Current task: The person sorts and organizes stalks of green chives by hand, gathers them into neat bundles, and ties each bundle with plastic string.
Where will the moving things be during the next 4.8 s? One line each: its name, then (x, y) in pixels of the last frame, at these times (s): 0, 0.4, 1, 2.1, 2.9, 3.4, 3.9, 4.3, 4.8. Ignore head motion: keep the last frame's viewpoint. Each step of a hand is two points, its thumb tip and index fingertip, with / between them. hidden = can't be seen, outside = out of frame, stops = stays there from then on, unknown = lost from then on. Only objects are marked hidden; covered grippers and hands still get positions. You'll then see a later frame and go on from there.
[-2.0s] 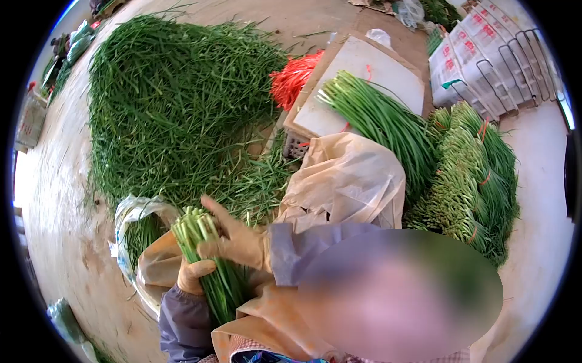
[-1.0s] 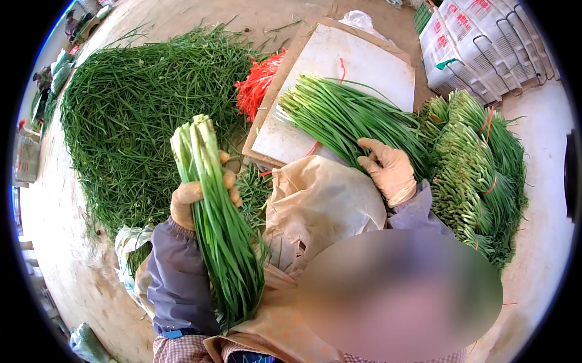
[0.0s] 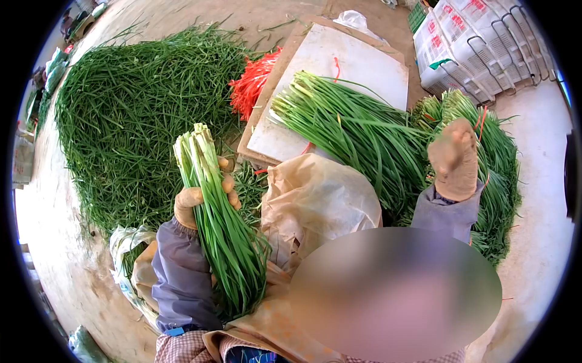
handful of green chives: (219, 221) (214, 228) (211, 224) (186, 232) (173, 232) (149, 245) (173, 243) (163, 251) (161, 261)
single chive leaf: (400, 136) (374, 116) (301, 194) hidden hidden hidden hidden hidden hidden
single chive stalk: hidden hidden hidden hidden hidden (244, 101) (192, 200) (215, 223) (170, 198)
left hand: (197, 195)/(224, 159) (191, 210)/(225, 168) (194, 219)/(233, 172) (166, 232)/(198, 179) (154, 237)/(182, 177) (133, 258)/(152, 185) (153, 239)/(179, 178) (138, 242)/(160, 195) (132, 249)/(151, 198)
right hand: (466, 135)/(452, 136) (459, 111)/(440, 112) (314, 129)/(310, 123) (315, 110)/(315, 109) (305, 136)/(310, 130) (240, 110)/(235, 108) (193, 213)/(192, 212) (194, 184)/(198, 190) (184, 223)/(186, 229)

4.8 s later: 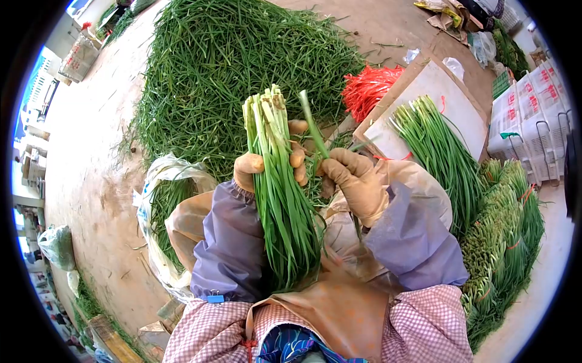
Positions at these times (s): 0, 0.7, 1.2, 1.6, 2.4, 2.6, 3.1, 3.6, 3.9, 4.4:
handful of green chives: (282, 189) (307, 203) (299, 209) (309, 209) (311, 208) (310, 208) (314, 211) (332, 200) (331, 195) (333, 180)
single chive stalk: (317, 136) (318, 163) hidden hidden hidden hidden hidden hidden hidden hidden
left hand: (256, 163)/(304, 125) (290, 177)/(324, 160) (287, 162)/(295, 158) (284, 170)/(321, 133) (302, 181)/(341, 165) (305, 177)/(343, 161) (298, 185)/(343, 163) (352, 179)/(340, 153) (351, 205)/(347, 168) (357, 194)/(352, 138)
right hand: (323, 164)/(314, 172) (323, 187)/(316, 200) (325, 199)/(330, 177) (320, 190)/(325, 185) (356, 150)/(350, 136) (328, 193)/(325, 181) (412, 114)/(399, 108) (324, 203)/(337, 171) (316, 221)/(330, 179) (310, 213)/(322, 163)

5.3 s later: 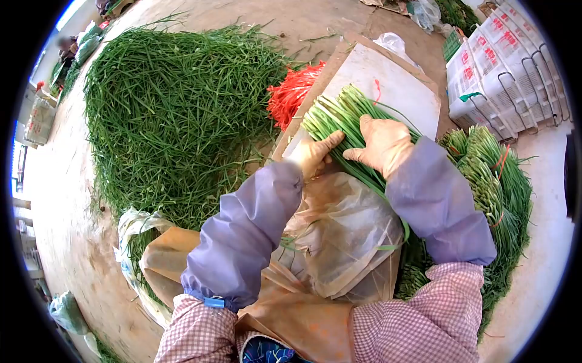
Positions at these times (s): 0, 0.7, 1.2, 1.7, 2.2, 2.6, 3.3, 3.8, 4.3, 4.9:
red plastic string: (377, 89) (377, 89) (320, 146) (353, 181) (381, 92) stops
single chive leaf: hidden hidden hidden hidden hidden hidden hidden hidden (421, 149) (430, 115)
left hand: (340, 134)/(333, 143) (327, 134)/(317, 142) (319, 166)/(317, 161) (351, 179)/(355, 174) (389, 131)/(396, 115) (386, 138)/(395, 117) unknown
right hand: (349, 159)/(370, 128) (338, 175)/(340, 170) (327, 156)/(328, 151) (433, 132)/(429, 126) (424, 165)/(424, 156) (425, 160)/(425, 157) (440, 159)/(438, 158) (440, 145)/(440, 149) (427, 159)/(430, 162) (458, 128)/(453, 129)

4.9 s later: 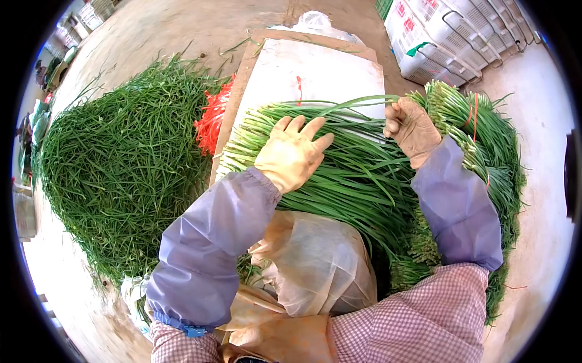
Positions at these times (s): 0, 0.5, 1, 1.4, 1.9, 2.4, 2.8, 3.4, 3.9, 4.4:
large bundle of green chives: (329, 165) (329, 165) (329, 165) (329, 165) (329, 165) (329, 165) (329, 165) (329, 165) (292, 168) (307, 175)
red plastic string: (299, 89) (299, 89) (299, 89) (299, 89) (299, 89) (299, 89) (273, 219) (274, 220) (315, 221) (303, 139)
single chive leaf: (362, 100) (332, 86) hidden hidden hidden hidden hidden hidden hidden hidden
left hand: (317, 156)/(330, 136) (316, 152)/(312, 110) (319, 152)/(306, 122) (320, 150)/(312, 119) (320, 151)/(313, 121) (319, 148)/(319, 113) (195, 198)/(196, 192) (256, 221)/(264, 211) (280, 221)/(284, 211) (293, 160)/(287, 161)
right hand: (404, 103)/(397, 107) (393, 55)/(379, 64) (246, 29)/(242, 42) (405, 174)/(397, 163) (397, 171)/(398, 168) (356, 85)/(328, 53) (303, 89)/(315, 89) (315, 97)/(315, 93) (302, 125)/(298, 120) (297, 133)/(299, 132)

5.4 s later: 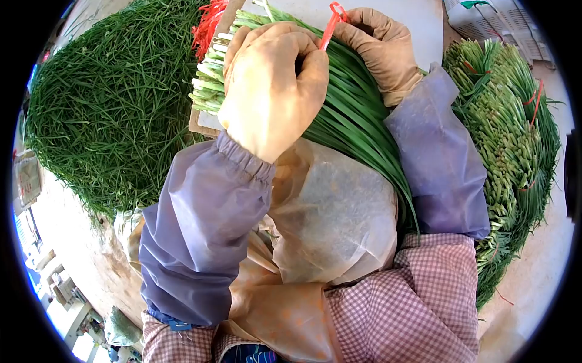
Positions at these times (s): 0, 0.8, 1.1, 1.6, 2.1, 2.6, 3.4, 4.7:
large bundle of green chives: (336, 95) (337, 96) (330, 101) (306, 93) (314, 94) (320, 90) (315, 93) (311, 94)
red plastic string: (331, 25) (336, 36) (333, 44) (308, 109) (304, 107) stops
left hand: (314, 57)/(309, 58) (316, 50)/(313, 52) (319, 53)/(319, 23) (121, 55)/(152, 22) (151, 36)/(206, 21) (254, 98)/(209, 85) (172, 71)/(184, 88) (250, 94)/(231, 64)
right hand: (329, 26)/(327, 22) (335, 35)/(323, 34) (342, 51)/(343, 47) (317, 114)/(327, 103) (310, 134)/(318, 127) (311, 108)/(316, 110) (307, 102)/(311, 104) (304, 94)/(308, 101)

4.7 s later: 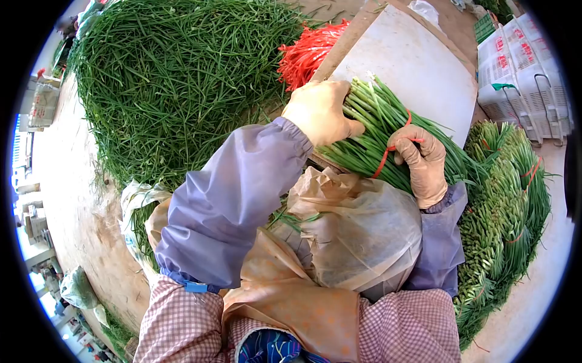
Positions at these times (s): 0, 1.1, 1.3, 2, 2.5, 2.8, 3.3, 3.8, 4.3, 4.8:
large bundle of green chives: (389, 141) (386, 138) (387, 138) (389, 140) (390, 139) (388, 140) (390, 140) (396, 143) (403, 141) (397, 139)
red plastic string: (389, 148) (390, 145) (390, 145) (391, 146) (392, 146) (392, 146) (393, 146) (395, 153) (402, 142) (398, 148)
left hand: (354, 126)/(342, 98) (347, 111)/(331, 106) (346, 120)/(330, 110) (216, 75)/(222, 76) (316, 107)/(305, 99) (269, 80)/(256, 67) (323, 81)/(325, 89) (338, 63)/(344, 66) (358, 102)/(354, 92) (365, 107)/(369, 98)
right hand: (397, 140)/(394, 145) (399, 135)/(396, 142) (399, 136)/(396, 142) (400, 138)/(398, 141) (401, 137)/(397, 141) (400, 137)/(398, 142) (401, 138)/(398, 143) (396, 150)/(396, 153) (391, 161)/(395, 158) (392, 151)/(400, 149)

